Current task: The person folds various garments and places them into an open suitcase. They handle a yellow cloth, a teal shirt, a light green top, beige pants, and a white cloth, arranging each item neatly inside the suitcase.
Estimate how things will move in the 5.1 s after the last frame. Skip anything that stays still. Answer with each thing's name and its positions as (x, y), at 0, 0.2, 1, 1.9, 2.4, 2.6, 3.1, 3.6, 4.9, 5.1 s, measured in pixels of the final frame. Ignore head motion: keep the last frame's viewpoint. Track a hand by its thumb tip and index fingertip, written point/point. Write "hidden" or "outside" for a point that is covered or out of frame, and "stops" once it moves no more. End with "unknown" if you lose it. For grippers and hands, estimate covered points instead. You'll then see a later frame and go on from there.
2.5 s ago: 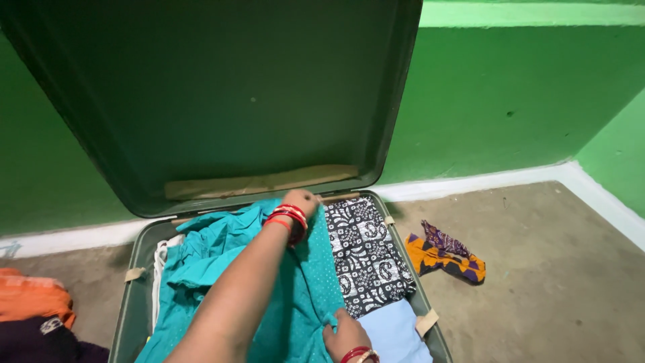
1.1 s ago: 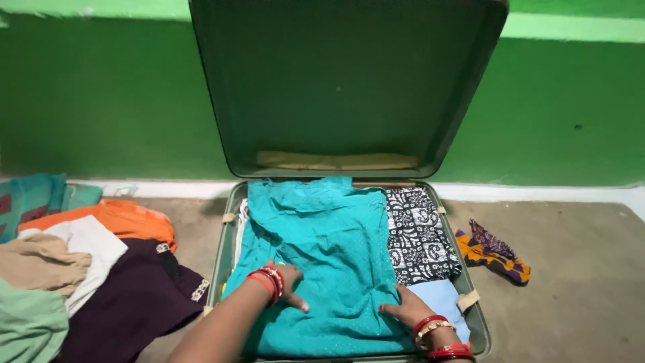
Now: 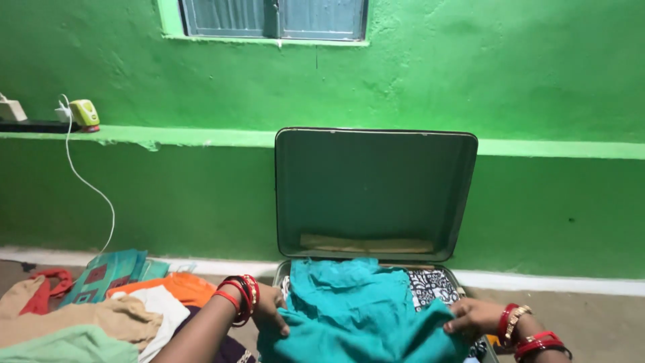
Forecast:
teal dotted garment: (358, 318) (360, 305) (347, 317) (350, 251) (349, 248) (352, 245) (356, 262) (358, 249) (354, 276) (349, 296)
left hand: (284, 324)/(284, 312) (297, 266)/(300, 259) (295, 319)/(294, 318) (281, 200)/(274, 199) (278, 192)/(276, 192) (279, 190)/(259, 193) (279, 199)/(256, 179) (276, 215)/(281, 195) (349, 212)/(341, 214) (344, 214)/(342, 216)
right hand: (450, 321)/(446, 323) (438, 272)/(425, 278) (396, 359)/(398, 352) (433, 204)/(431, 204) (436, 195)/(434, 198) (438, 195)/(437, 196) (443, 198)/(444, 196) (457, 204)/(456, 190) (363, 248)/(366, 221) (361, 261)/(354, 232)

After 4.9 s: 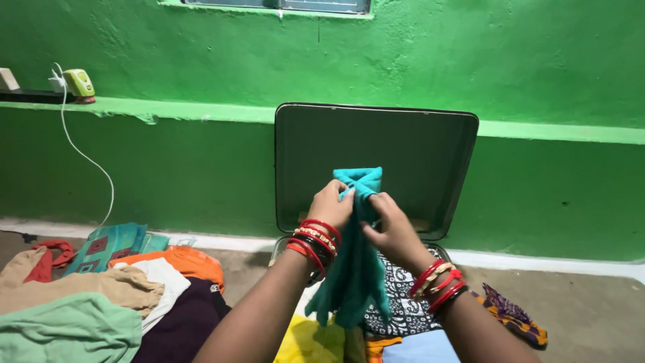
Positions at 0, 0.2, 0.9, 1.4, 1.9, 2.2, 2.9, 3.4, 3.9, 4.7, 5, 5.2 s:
teal dotted garment: (355, 252) (349, 272) (331, 284) (329, 267) (349, 258) (353, 283) (351, 220) (356, 277) (349, 309) (396, 342) (403, 353) (403, 352)
left hand: (351, 189)/(343, 192) (346, 191)/(344, 194) (336, 233)/(354, 207) (319, 216)/(330, 193) (350, 203)/(359, 179) (356, 214)/(370, 193) (295, 305)/(309, 309) (288, 260)/(314, 255) (271, 279)/(297, 270) (318, 304)/(340, 306) (351, 337)/(348, 331) (350, 340)/(338, 328)
right hand: (365, 225)/(368, 199) (362, 238)/(356, 209) (391, 256)/(375, 253) (383, 262)/(381, 224) (394, 226)/(408, 188) (373, 246)/(375, 231) (391, 181)/(383, 185) (430, 269)/(418, 267) (408, 304)/(401, 298) (454, 327)/(445, 321) (454, 352)/(456, 349) (454, 349)/(455, 338)

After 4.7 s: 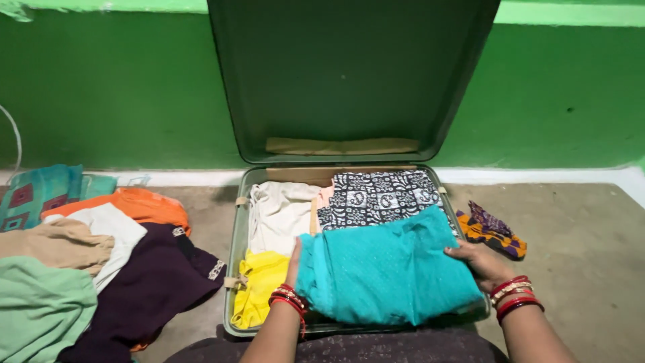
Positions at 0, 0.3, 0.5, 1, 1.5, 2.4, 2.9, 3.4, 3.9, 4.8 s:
teal dotted garment: (385, 270) (392, 277) (392, 276) (353, 262) (339, 260) (339, 272) (352, 238) (347, 273) (348, 271) (352, 273)
left hand: (298, 240)/(323, 240) (337, 268)/(332, 261) (336, 271)/(322, 260) (377, 295)/(369, 268) (352, 312)/(347, 291) (317, 261)/(303, 258) (306, 277)/(301, 267) (306, 309)/(297, 271) (300, 299)/(295, 269) (347, 318)/(336, 255)
right hand: (446, 251)/(436, 245) (443, 272)/(443, 269) (444, 271)/(443, 259) (376, 260)/(383, 232) (334, 263)/(344, 237) (366, 261)/(356, 269) (376, 240)/(373, 229) (376, 298)/(363, 279) (385, 270)/(404, 255) (379, 306)/(370, 252)

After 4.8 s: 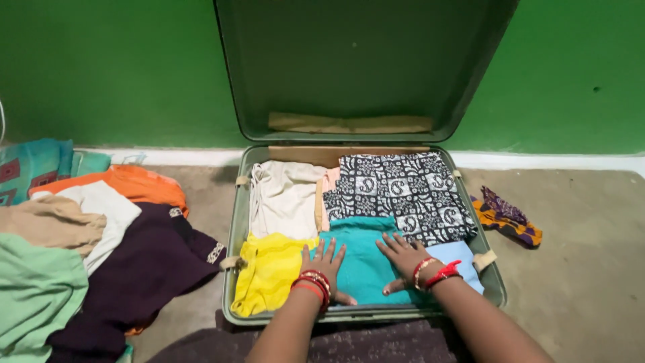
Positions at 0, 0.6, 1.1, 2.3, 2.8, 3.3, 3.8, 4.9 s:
teal dotted garment: (363, 262) (354, 263) (405, 303) stops
light green top: (35, 290) (35, 290) (35, 290) outside (181, 180) (364, 197) (345, 241) (351, 195)
left hand: (354, 309)/(343, 243) (352, 286)/(341, 247) (220, 253)/(208, 219) (119, 215)/(135, 212) (169, 237)/(140, 198) (263, 170)/(263, 155) (291, 248)/(284, 255) (317, 238)/(314, 236)
right hand: (387, 296)/(378, 241) (385, 294)/(379, 243) (263, 228)/(257, 194) (127, 245)/(134, 218) (281, 97)/(252, 92) (504, 156)/(480, 144) (397, 219)/(401, 211) (373, 114)/(365, 115)

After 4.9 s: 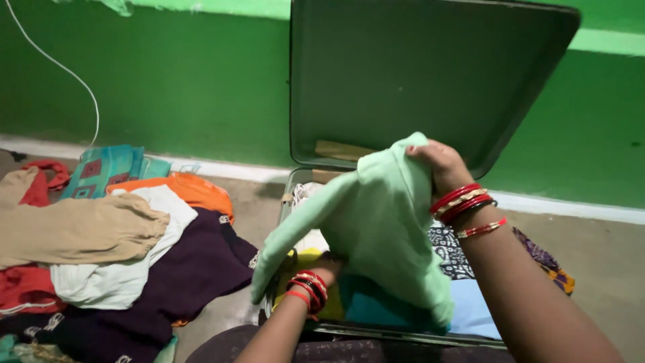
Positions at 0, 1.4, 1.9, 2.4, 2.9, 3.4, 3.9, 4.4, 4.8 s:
light green top: (383, 222) (429, 276) (355, 238) (356, 234) (341, 243) (341, 245) (384, 224) (383, 256) (421, 221)
left hand: (343, 259)/(341, 258) (361, 213)/(385, 222) (249, 148)/(266, 148) (249, 177)/(264, 178) (281, 230)/(286, 236) (243, 192)/(250, 196) (235, 138)/(250, 151) (230, 145)/(238, 159) (221, 133)/(230, 139)
right hand: (411, 152)/(403, 153) (414, 229)/(405, 211) (471, 205)/(464, 203) (493, 197)/(485, 194) (401, 243)/(397, 248) (449, 191)/(436, 185) (521, 172)/(513, 169) (491, 199)/(478, 202) (576, 148)/(567, 144)

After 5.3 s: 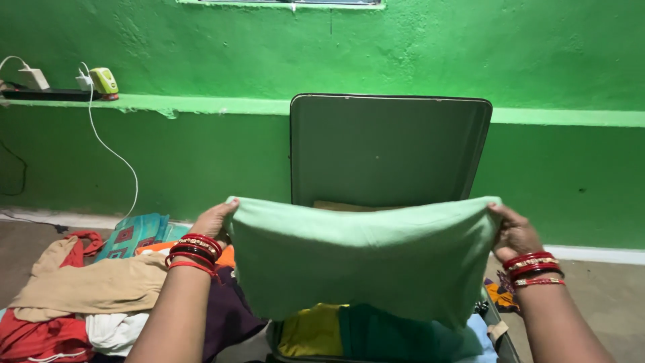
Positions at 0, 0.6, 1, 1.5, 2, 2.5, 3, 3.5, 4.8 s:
light green top: (363, 262) (368, 274) (354, 281) (347, 286) (350, 268) (365, 232) (376, 236) (371, 327) (357, 264)
left hand: (234, 198)/(239, 201) (246, 204)/(243, 194) (349, 213)/(348, 204) (361, 231)/(362, 210) (333, 210)/(341, 198) (303, 189)/(307, 176) (315, 198)/(319, 185) (319, 346)/(324, 340) (322, 265)/(327, 252)
right hand: (490, 205)/(484, 204) (482, 213)/(486, 193) (385, 240)/(374, 213) (378, 232)/(369, 198) (404, 255)/(407, 240) (435, 201)/(427, 191) (446, 208)/(440, 200) (443, 360)/(435, 358) (389, 263)/(378, 249)

